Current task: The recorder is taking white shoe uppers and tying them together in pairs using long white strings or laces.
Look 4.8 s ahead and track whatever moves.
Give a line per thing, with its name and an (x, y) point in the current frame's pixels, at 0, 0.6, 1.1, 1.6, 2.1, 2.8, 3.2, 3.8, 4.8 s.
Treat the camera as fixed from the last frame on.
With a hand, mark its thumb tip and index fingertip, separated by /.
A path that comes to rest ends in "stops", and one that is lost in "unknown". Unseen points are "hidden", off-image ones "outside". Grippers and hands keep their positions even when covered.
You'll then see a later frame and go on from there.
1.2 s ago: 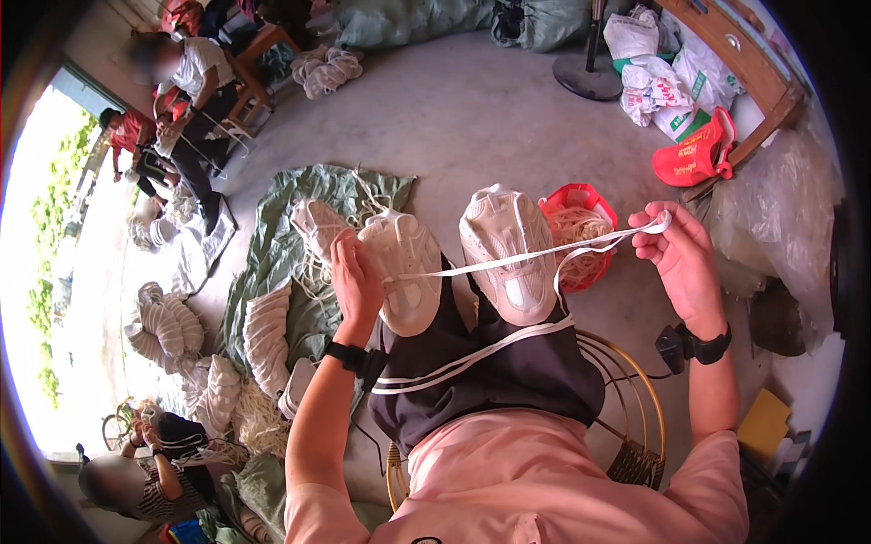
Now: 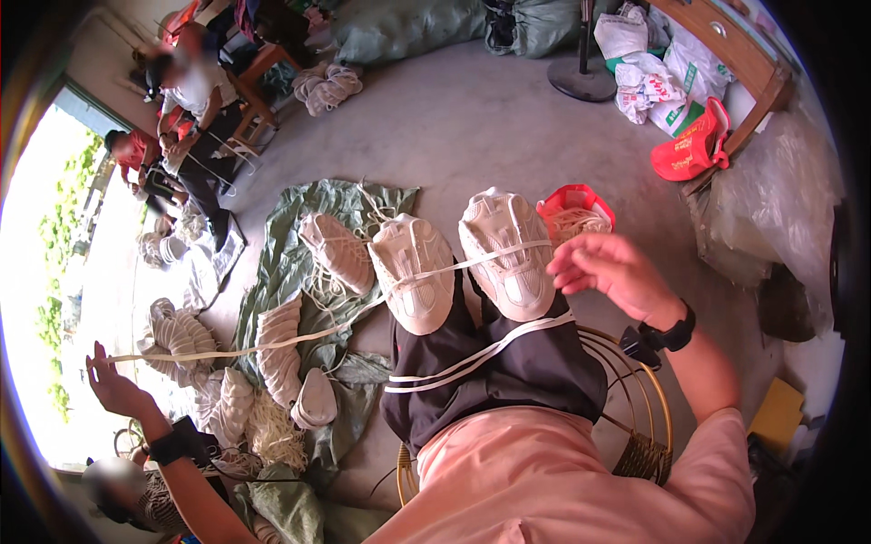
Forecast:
white flat shoelace: (392, 290) (384, 292) (387, 295) (381, 308) (382, 301) (395, 294) (399, 294) (425, 283) (516, 296)
left hand: (97, 357)/(94, 350) (111, 408)/(109, 396) (132, 419)/(122, 408) (153, 419)/(135, 406) (152, 428)/(135, 410) (154, 425)/(138, 409) (154, 419)/(139, 411) (146, 416)/(134, 409) unknown
right hand: (587, 245)/(568, 249) (479, 272)/(471, 282) (456, 274)/(450, 279) (463, 270)/(458, 272) (453, 265)/(448, 270) (471, 267)/(460, 267) (543, 237)/(527, 237) (652, 204)/(643, 199) unknown

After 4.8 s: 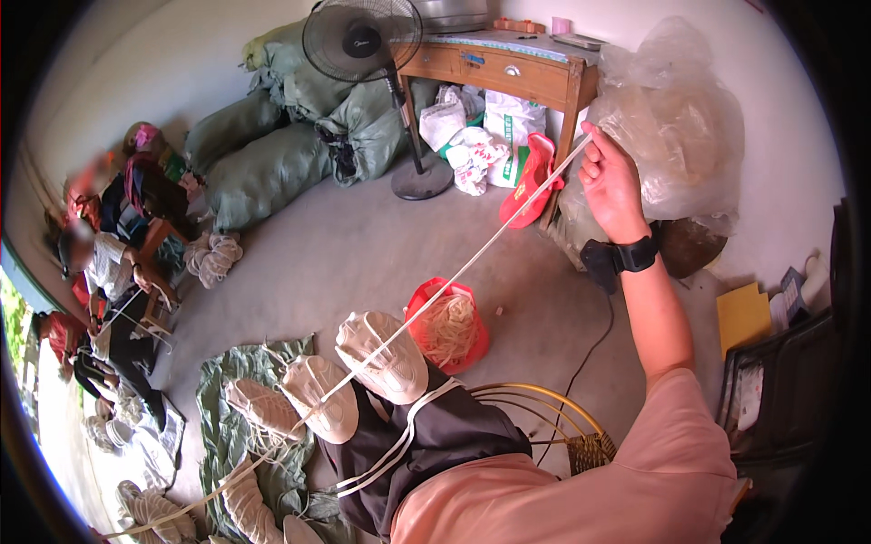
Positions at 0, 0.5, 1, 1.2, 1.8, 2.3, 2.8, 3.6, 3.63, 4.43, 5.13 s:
white flat shoelace: (340, 385) (345, 403) (307, 465) (259, 543) outside outside outside outside outside (287, 542) (285, 543)
right hand: (600, 128)/(586, 123) (652, 102)/(636, 94) (586, 92)/(550, 83) (425, 233)/(394, 227) (217, 461)/(212, 437) (210, 470)/(207, 448) (208, 463)/(205, 447) (208, 469)/(203, 458) (207, 469)/(203, 459) (212, 457)/(207, 437) (216, 466)/(208, 451)

